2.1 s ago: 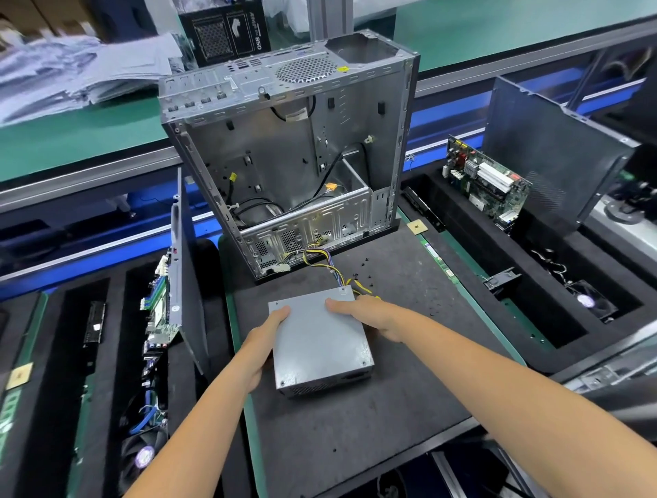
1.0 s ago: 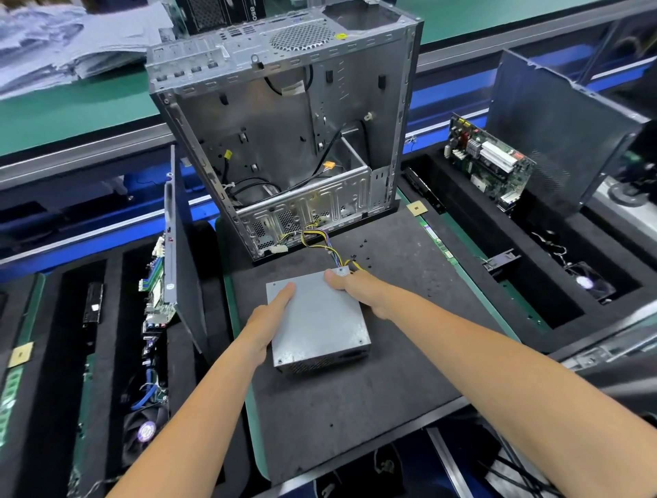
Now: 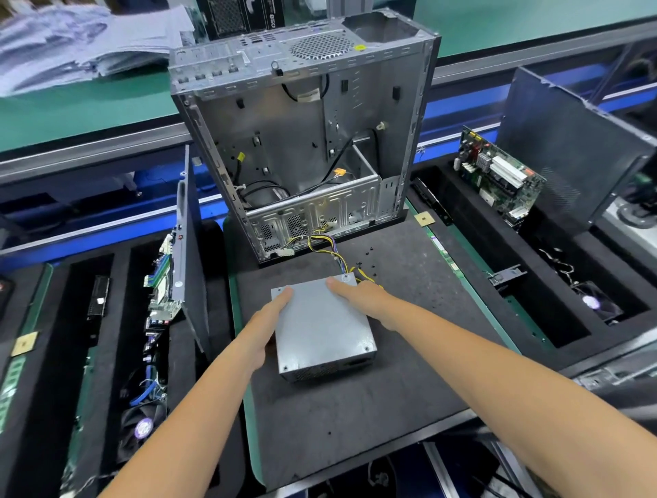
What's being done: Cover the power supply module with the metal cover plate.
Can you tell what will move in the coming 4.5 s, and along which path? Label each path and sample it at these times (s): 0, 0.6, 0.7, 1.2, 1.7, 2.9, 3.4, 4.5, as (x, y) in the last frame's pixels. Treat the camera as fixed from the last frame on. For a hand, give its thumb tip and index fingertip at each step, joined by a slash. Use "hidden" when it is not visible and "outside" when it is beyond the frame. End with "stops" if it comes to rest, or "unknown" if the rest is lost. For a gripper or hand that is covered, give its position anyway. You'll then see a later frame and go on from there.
left hand: (295, 285)/(298, 302) (295, 286)/(290, 308) (294, 283)/(290, 308) (295, 281)/(293, 310) (316, 278)/(305, 265) (360, 271)/(354, 280) (351, 270)/(343, 285) (340, 264)/(331, 277)
right hand: (327, 276)/(334, 296) (328, 272)/(336, 291) (327, 271)/(336, 291) (328, 271)/(339, 291) (336, 263)/(347, 280) (363, 290)/(356, 290) (362, 296)/(350, 296) (342, 311)/(363, 322)

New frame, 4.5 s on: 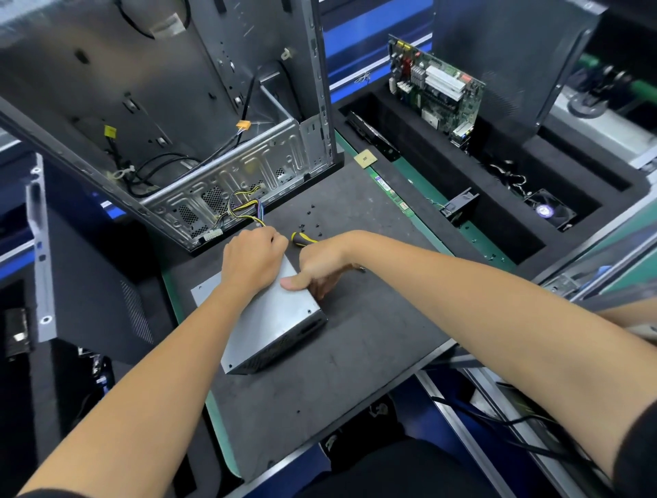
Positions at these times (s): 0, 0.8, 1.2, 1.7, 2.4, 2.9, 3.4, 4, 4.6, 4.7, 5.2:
grey metal power supply with cover plate: (263, 314) (252, 311) (252, 310) (255, 313) (250, 319) (251, 290) (246, 294) (260, 288) (277, 296) stops
left hand: (273, 235)/(267, 251) (264, 235)/(263, 248) (258, 234)/(258, 251) (260, 238)/(260, 252) (255, 237)/(271, 228) (217, 221)/(227, 203) (204, 225)/(219, 211) (252, 206)/(257, 209) (286, 226)/(288, 232) (284, 227)/(283, 234) (218, 246)/(221, 241)
right hand: (283, 288)/(310, 294) (316, 310)/(311, 282) (285, 293)/(295, 294) (269, 266)/(280, 285) (259, 278)/(265, 285) (214, 251)/(259, 246) (290, 278)/(279, 281) (257, 265)/(278, 267) (288, 260)/(299, 265) (289, 262)/(301, 266) (287, 267)/(309, 253)

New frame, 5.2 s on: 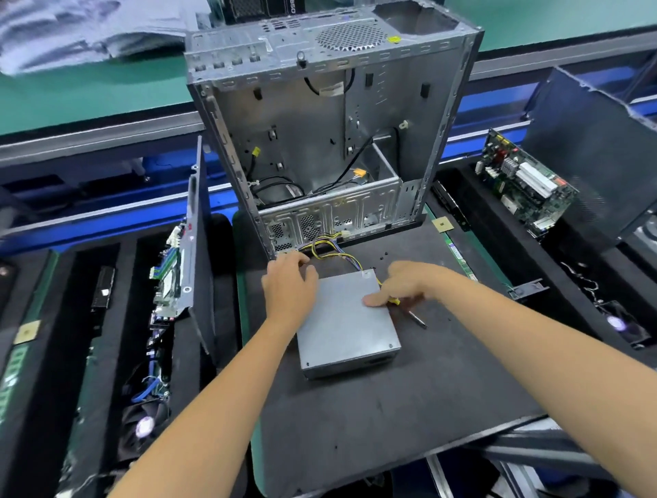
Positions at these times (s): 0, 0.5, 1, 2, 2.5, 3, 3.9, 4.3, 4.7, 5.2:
grey metal power supply with cover plate: (346, 323) (347, 323) (345, 324) (301, 306) (296, 308) (301, 299) (302, 304) (307, 303) (309, 299) (319, 298)
left hand: (307, 266)/(309, 262) (292, 313)/(305, 321) (295, 322)/(308, 324) (298, 324)/(301, 260) (253, 270)/(247, 258) (271, 261)/(272, 258) (294, 321)/(260, 258) (305, 322)/(275, 268) (309, 317)/(275, 255) (339, 308)/(310, 253)
right hand: (364, 303)/(386, 296) (280, 305)/(299, 286) (287, 298)/(305, 294) (305, 262)/(302, 247) (295, 260)/(313, 265) (305, 255)/(310, 267) (294, 320)/(285, 272) (306, 318)/(292, 273) (333, 320)/(313, 261) (351, 306)/(333, 254)

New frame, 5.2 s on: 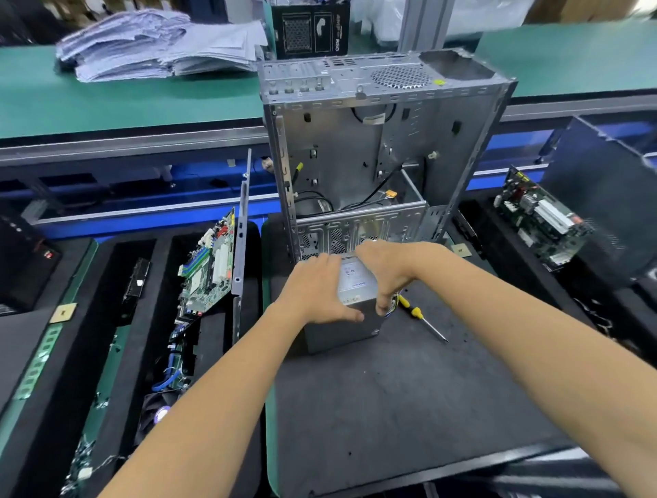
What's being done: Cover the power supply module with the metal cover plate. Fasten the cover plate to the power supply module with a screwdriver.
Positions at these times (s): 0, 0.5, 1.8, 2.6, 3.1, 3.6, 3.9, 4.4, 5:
grey metal power supply with cover plate: (346, 304) (343, 303) (349, 330) (356, 333) stops
yellow and black screwdriver: (417, 312) (417, 312) (417, 312) (415, 315) (433, 272) (438, 257) (436, 256) (428, 234) (342, 227)
left hand: (366, 315)/(340, 262) (377, 299)/(351, 257) (319, 288)/(307, 316) (304, 276)/(303, 284) (395, 275)/(397, 279) (410, 282)/(412, 279) (409, 284)/(408, 283) (406, 256)/(414, 259) (322, 275)/(329, 273)
right hand: (377, 314)/(363, 265) (376, 302)/(359, 256) (371, 274)/(393, 292) (395, 293)/(398, 294) (421, 249)/(432, 251) (431, 237)/(442, 241) (427, 238)/(438, 241) (416, 210)/(428, 216) (334, 197)/(342, 199)

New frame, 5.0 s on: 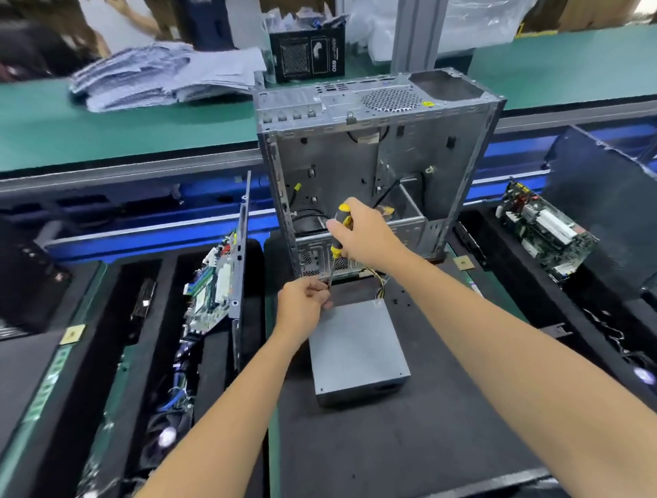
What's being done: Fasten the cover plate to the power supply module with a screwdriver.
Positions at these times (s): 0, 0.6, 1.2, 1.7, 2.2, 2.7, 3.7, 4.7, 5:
yellow and black screwdriver: (337, 247) (309, 272) (309, 275) (307, 281) (306, 284) (304, 285) stops
small dark screw: (327, 305) (310, 309) stops
left hand: (322, 293)/(328, 291) (304, 306)/(309, 306) (310, 306)/(308, 306) (314, 311)/(310, 310) (309, 312)/(313, 307) (313, 313)/(312, 312) stops
right hand: (329, 217)/(338, 219) (302, 247)/(309, 249) (298, 253)/(306, 251) (297, 269)/(305, 262) (290, 276)/(302, 268) (300, 271)/(302, 272) (291, 258)/(305, 260) (307, 276)/(302, 272) (300, 277)/(301, 270)

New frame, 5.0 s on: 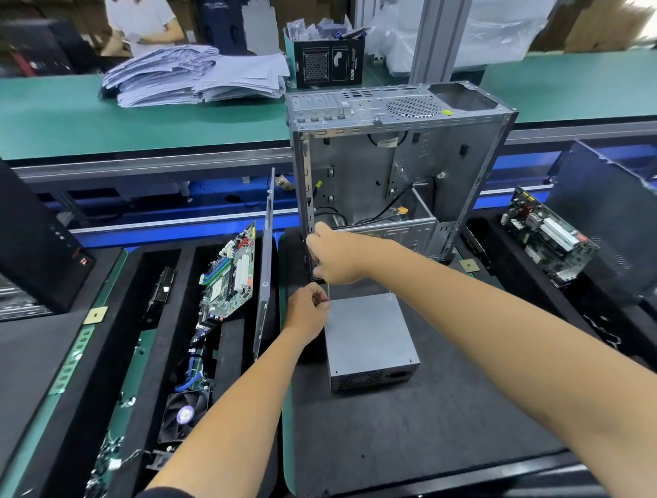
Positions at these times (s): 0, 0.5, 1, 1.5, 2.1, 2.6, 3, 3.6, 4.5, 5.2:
yellow and black screwdriver: (326, 274) (326, 274) (329, 275) (331, 275) (330, 276) (330, 275) (329, 275) (336, 270) (441, 291) (442, 282)
left hand: (326, 302)/(324, 302) (326, 303)/(324, 303) (326, 303)/(324, 302) (325, 303)/(324, 303) (324, 303)/(324, 302) (324, 303)/(324, 302) (324, 303)/(324, 302) (321, 303)/(330, 300) (417, 291)/(417, 289) (427, 285)/(425, 286)
right hand: (323, 265)/(323, 259) (326, 263)/(324, 260) (312, 251)/(328, 251) (320, 259)/(332, 257) (319, 251)/(337, 255) (316, 249)/(329, 251) (321, 257)/(331, 256) (327, 254)/(340, 256) (434, 266)/(443, 268) (434, 259)/(445, 259)

